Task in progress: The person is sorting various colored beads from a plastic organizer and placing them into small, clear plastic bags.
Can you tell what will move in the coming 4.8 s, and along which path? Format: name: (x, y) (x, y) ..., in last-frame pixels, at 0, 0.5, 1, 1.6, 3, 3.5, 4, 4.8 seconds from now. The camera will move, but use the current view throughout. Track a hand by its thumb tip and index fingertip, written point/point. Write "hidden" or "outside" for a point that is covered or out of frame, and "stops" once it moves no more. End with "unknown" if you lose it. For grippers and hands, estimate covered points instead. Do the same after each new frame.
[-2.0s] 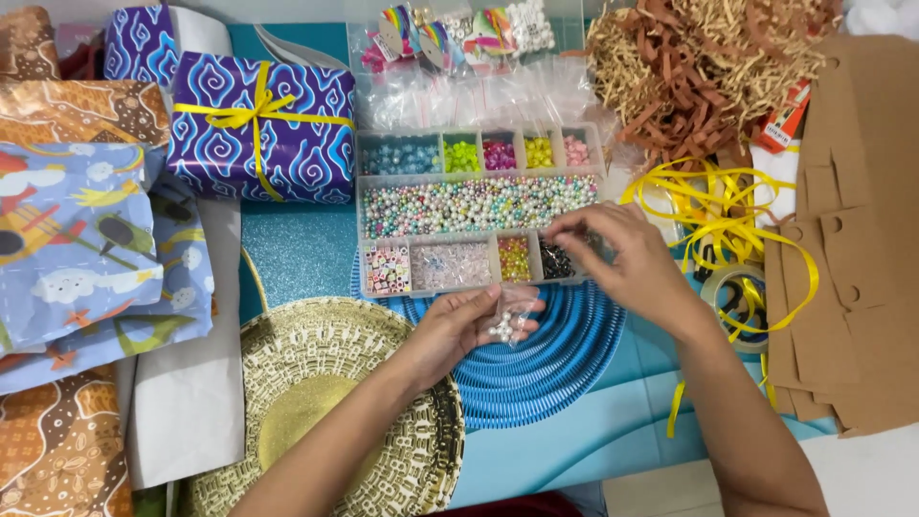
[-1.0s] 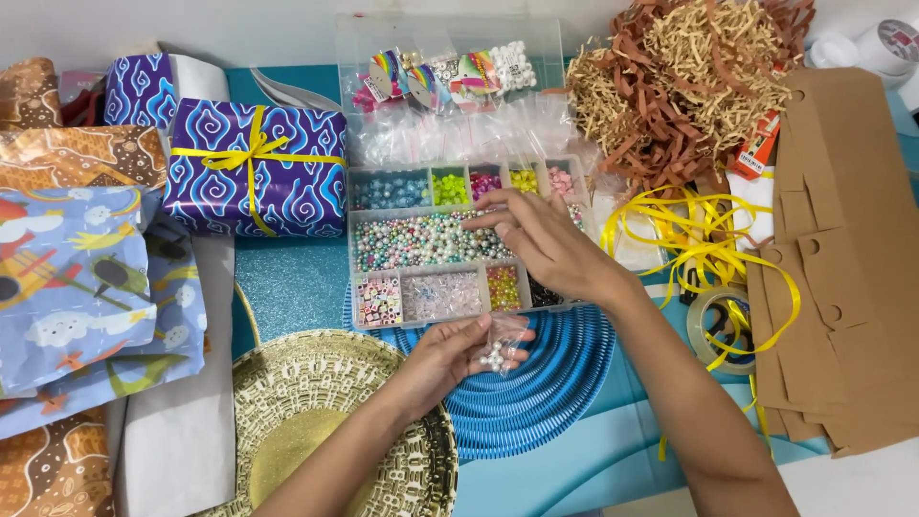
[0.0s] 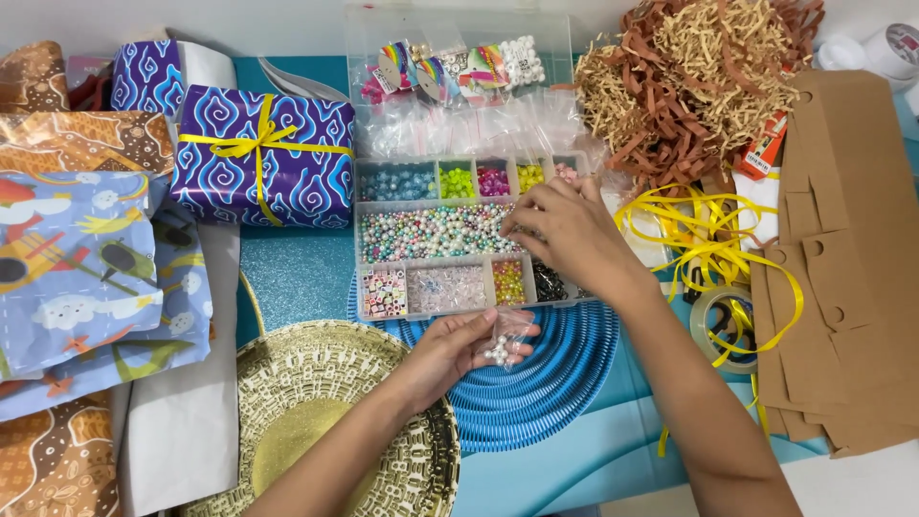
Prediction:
right hand: (511, 240)/(511, 232) (510, 225)/(518, 222) (529, 225)/(524, 224) (495, 234)/(504, 227) (519, 315)/(515, 310) (517, 330)/(520, 326) (515, 322)/(525, 320) (518, 263)/(515, 260)

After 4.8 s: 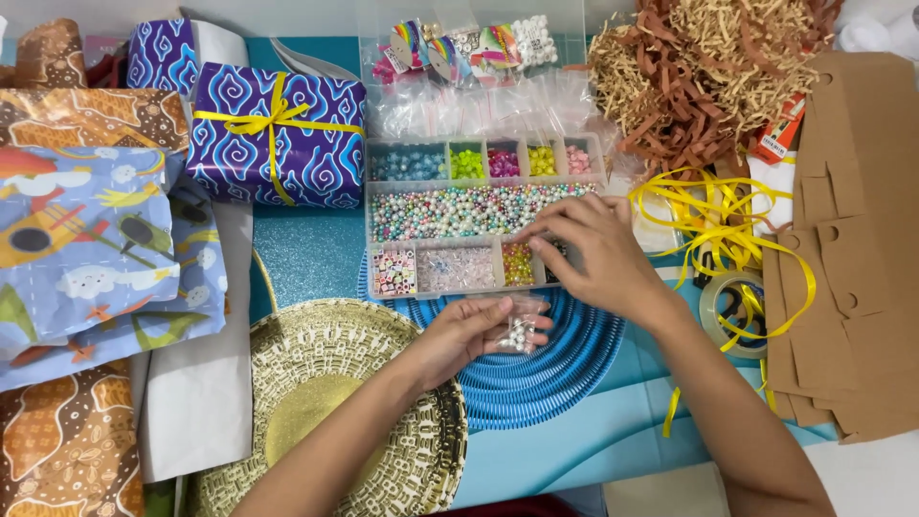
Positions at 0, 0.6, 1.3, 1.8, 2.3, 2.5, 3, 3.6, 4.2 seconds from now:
right hand: (527, 244)/(524, 241) (535, 213)/(517, 217) (510, 221)/(518, 206) (528, 284)/(522, 281) (544, 299)/(532, 293) (540, 302)/(530, 296) (534, 302)/(534, 297) (516, 218)/(520, 204) (524, 273)/(525, 249)

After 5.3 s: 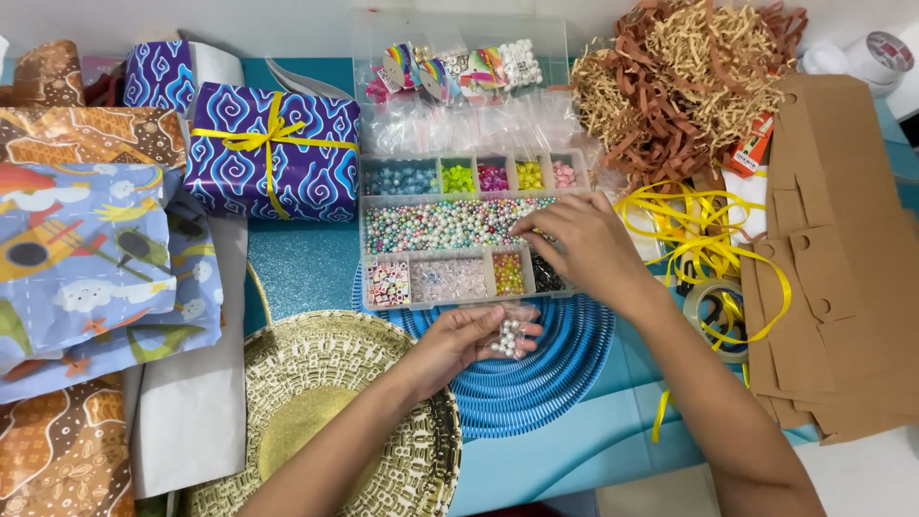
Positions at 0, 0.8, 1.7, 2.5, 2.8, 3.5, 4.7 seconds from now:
small clear bag of white beads: (510, 332) (508, 332) (511, 332) (510, 331) (533, 308) (523, 335) (505, 326)
left hand: (505, 309)/(533, 314) (503, 309)/(533, 315) (508, 311)/(533, 316) (506, 312)/(529, 313) (482, 278)/(531, 302) (510, 314)/(533, 310) (529, 331)/(519, 324)
right hand: (521, 238)/(518, 232) (490, 237)/(492, 228) (521, 311)/(516, 289) (522, 320)/(522, 306) (541, 300)/(541, 295) (531, 330)/(530, 320) (530, 315)/(525, 299)

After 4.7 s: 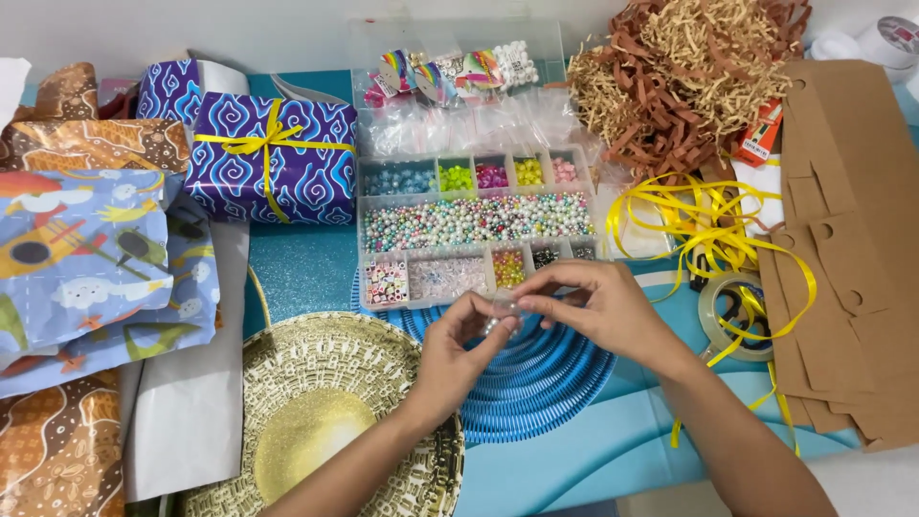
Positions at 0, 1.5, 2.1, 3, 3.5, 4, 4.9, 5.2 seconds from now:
small clear bag of white beads: (498, 319) (510, 330) (510, 336) (503, 322) (515, 334) (503, 337) (507, 344) (508, 349)
left hand: (523, 324)/(513, 317) (500, 312)/(498, 313) (501, 318)/(497, 321) (502, 317)/(504, 315) (509, 315)/(510, 314) (497, 322)/(493, 330) (501, 356)/(497, 330) (501, 384)/(496, 332)
right hand: (524, 306)/(518, 290) (515, 307)/(517, 287) (509, 313)/(510, 290) (511, 318)/(509, 306) (525, 307)/(524, 300) (512, 310)/(514, 301) (513, 355)/(512, 324) (516, 377)/(512, 325)

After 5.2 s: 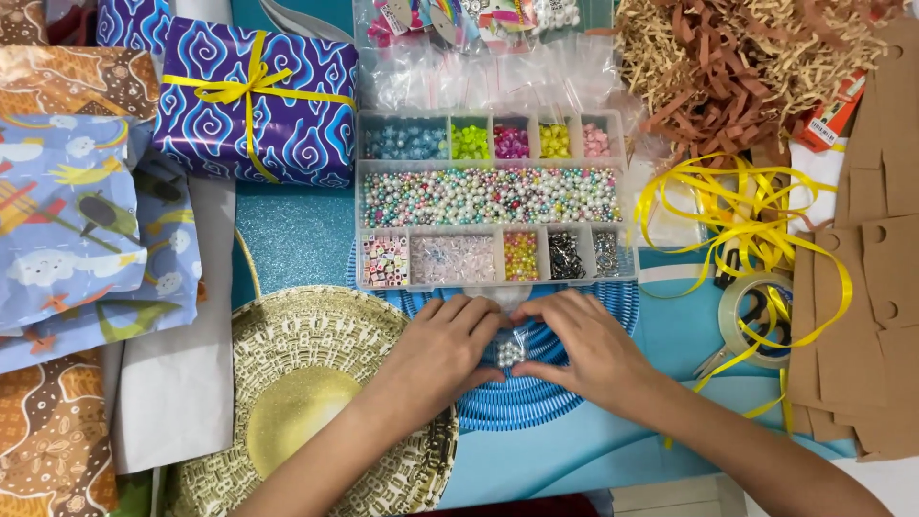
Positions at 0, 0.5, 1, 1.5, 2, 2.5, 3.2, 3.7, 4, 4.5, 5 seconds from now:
small empty clear zip bag: hidden hidden hidden (553, 81) (509, 338) (514, 340) (504, 316) (517, 328) (517, 335) (538, 331) (511, 348)
left hand: (499, 377)/(499, 324) (519, 396)/(503, 314) (515, 331)/(540, 325) (490, 314)/(494, 292) (493, 376)/(538, 288) (530, 385)/(551, 306) (533, 343)/(541, 296) (536, 337)/(532, 302) (543, 347)/(541, 299) (541, 368)/(547, 358) (509, 324)/(542, 332)
right hand: (515, 370)/(517, 316) (512, 369)/(521, 312) (564, 268)/(555, 265) (545, 83)/(546, 70) (533, 344)/(527, 341) (525, 340)/(513, 328) (539, 327)/(544, 306) (526, 342)/(531, 329) (531, 345)/(527, 329) (559, 315)/(551, 307) (531, 330)/(514, 322)

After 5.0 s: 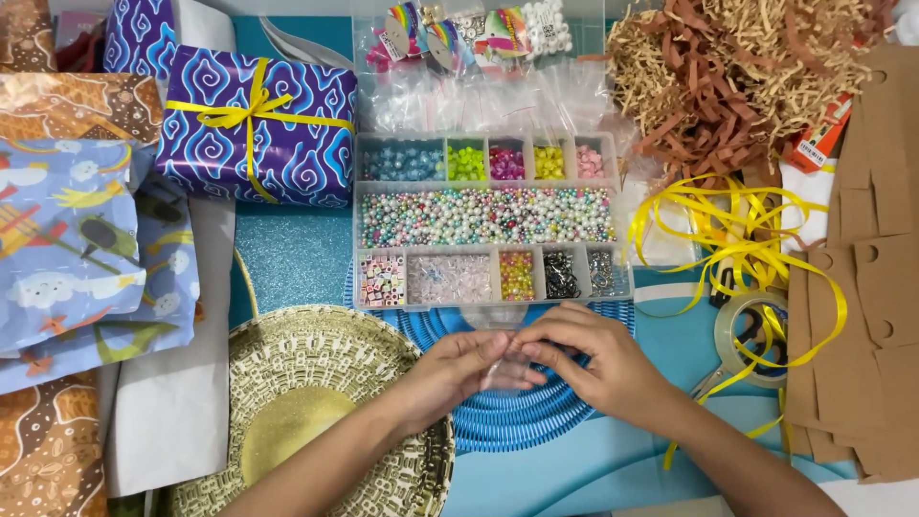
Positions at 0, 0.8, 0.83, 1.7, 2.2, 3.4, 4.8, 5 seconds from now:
small empty clear zip bag: (508, 368) (506, 362) (506, 361) (510, 365) (522, 387) (522, 381) stops
left hand: (506, 343)/(539, 351) (505, 345)/(538, 343) (503, 344)/(534, 339) (502, 340)/(537, 343) (518, 361)/(555, 365) stops
right hand: (528, 350)/(511, 342) (526, 348)/(521, 348) (526, 348)/(520, 346) (551, 320)/(552, 318) (561, 289)/(542, 287) (531, 285)/(515, 273) (534, 299)/(527, 299) (528, 300)/(523, 293)

